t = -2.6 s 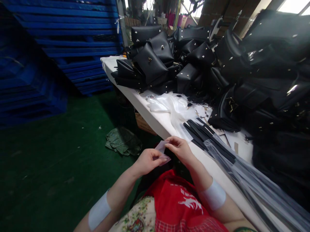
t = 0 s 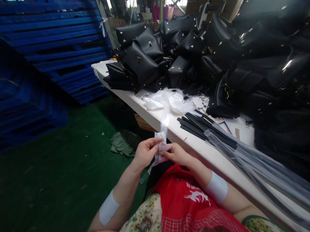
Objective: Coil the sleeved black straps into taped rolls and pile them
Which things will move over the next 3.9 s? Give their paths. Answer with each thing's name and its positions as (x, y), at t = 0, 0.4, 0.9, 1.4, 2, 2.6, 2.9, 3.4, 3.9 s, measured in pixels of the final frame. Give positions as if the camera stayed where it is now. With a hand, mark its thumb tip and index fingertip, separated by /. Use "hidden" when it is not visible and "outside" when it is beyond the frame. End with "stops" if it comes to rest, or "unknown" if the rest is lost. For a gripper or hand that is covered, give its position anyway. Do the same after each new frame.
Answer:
clear plastic sleeve: (160, 148) (161, 148) (159, 146) (165, 144) (165, 146) (167, 144) (171, 147) (173, 144) (172, 142)
left hand: (161, 145)/(163, 140) (161, 144)/(161, 139) (156, 141)/(161, 138) (162, 144)/(166, 141) (159, 142)/(166, 139) (167, 146)/(171, 144) (173, 153)/(177, 153) (176, 151)/(180, 154) (176, 145)/(177, 149)
right hand: (159, 154)/(160, 158) (160, 153)/(159, 155) (164, 145)/(162, 145) (163, 148)/(168, 151) (163, 151)/(167, 153) (171, 149)/(167, 145) (171, 146)/(171, 144) (169, 142)/(175, 144) (171, 140)/(175, 141)

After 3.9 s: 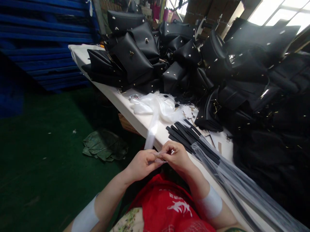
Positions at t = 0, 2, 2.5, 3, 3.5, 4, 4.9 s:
clear plastic sleeve: (159, 158) hidden (160, 173) (160, 176) (159, 178) (158, 177) hidden
black strap: hidden (191, 113) (184, 144) (174, 143) (177, 139) (167, 130) hidden
right hand: (158, 155)/(163, 156) (191, 118)/(193, 127) (175, 158)/(168, 159) (160, 163)/(156, 168) (171, 143)/(162, 145) (159, 155)/(149, 156) unknown

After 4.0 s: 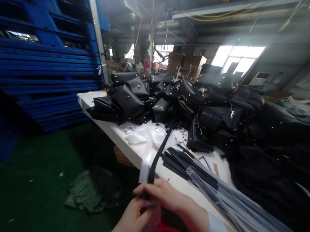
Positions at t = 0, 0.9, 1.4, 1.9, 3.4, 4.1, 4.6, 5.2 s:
clear plastic sleeve: (153, 213) hidden hidden (141, 196) (159, 203) (151, 208) (147, 211) (140, 213)
black strap: (158, 156) hidden hidden (150, 157) (160, 155) (155, 160) (160, 160) (158, 160)
black strap: hidden hidden (179, 125) (177, 139) (172, 160) (163, 157) (169, 160) (163, 166)

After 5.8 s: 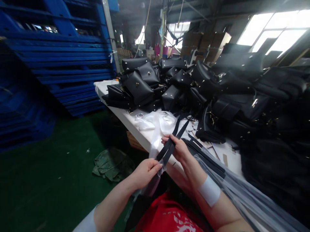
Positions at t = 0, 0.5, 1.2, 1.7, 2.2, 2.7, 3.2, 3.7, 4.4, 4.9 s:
clear plastic sleeve: (150, 185) (147, 192) (141, 184) (144, 190) (145, 182) (149, 180) (151, 173) (160, 161) (182, 171) (191, 168)
black strap: (166, 148) (164, 143) (157, 146) (158, 155) (155, 147) (162, 138) (169, 129) (189, 99) (232, 104) (243, 121)
black strap: (170, 152) (172, 147) (163, 150) (162, 160) (160, 151) (170, 139) (177, 130) (195, 103) (241, 110) (252, 132)
left hand: (163, 165)/(161, 176) (155, 173)/(160, 178) (158, 158)/(154, 168) (153, 167)/(153, 181) (153, 161)/(154, 172) (160, 158)/(159, 170) (166, 145)/(163, 157) (184, 121)/(177, 134) (235, 130)/(211, 141) (243, 143)/(223, 151)
right hand: (170, 134)/(165, 136) (153, 160)/(141, 161) (160, 137)/(156, 136) (159, 141)/(152, 143) (159, 137)/(154, 140) (158, 144)/(151, 148) (166, 131)/(158, 133) (188, 89)/(175, 97) (241, 84)/(221, 88) (266, 105)/(246, 107)

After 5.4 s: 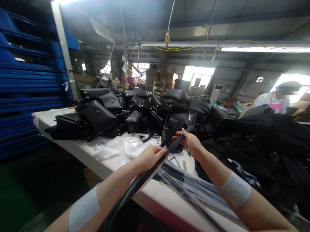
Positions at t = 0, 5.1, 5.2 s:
clear plastic sleeve: (138, 182) outside outside
black strap: (169, 138) (163, 157) (167, 162)
black strap: (177, 142) (164, 159) (168, 166)
left hand: (169, 149)/(163, 159) (181, 175)/(178, 170) (183, 180)/(181, 175)

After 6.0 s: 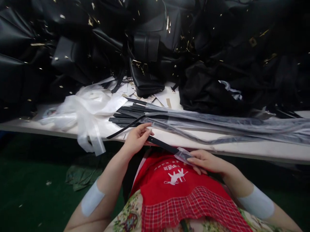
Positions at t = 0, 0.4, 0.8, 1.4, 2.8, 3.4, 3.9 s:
clear plastic sleeve: (185, 156) (204, 150) (241, 157) (288, 168) (262, 143) (296, 186) (265, 180)
black strap: (164, 146) (182, 150) (248, 140) (288, 167) (259, 137) (292, 193) (263, 178)
black strap: (166, 148) (184, 150) (248, 142) (288, 169) (260, 140) (298, 199) (267, 182)
left hand: (153, 131)/(151, 125) (174, 146)/(164, 155) (244, 145)/(246, 150) outside/(303, 179) (256, 114)/(267, 125) (286, 171)/(268, 176) (257, 161)/(243, 162)
right hand: (187, 161)/(188, 167) (206, 156)/(200, 153) (237, 158)/(215, 169) (264, 163)/(263, 155) (259, 173)/(248, 172) (309, 168)/(288, 170) (277, 197)/(248, 196)

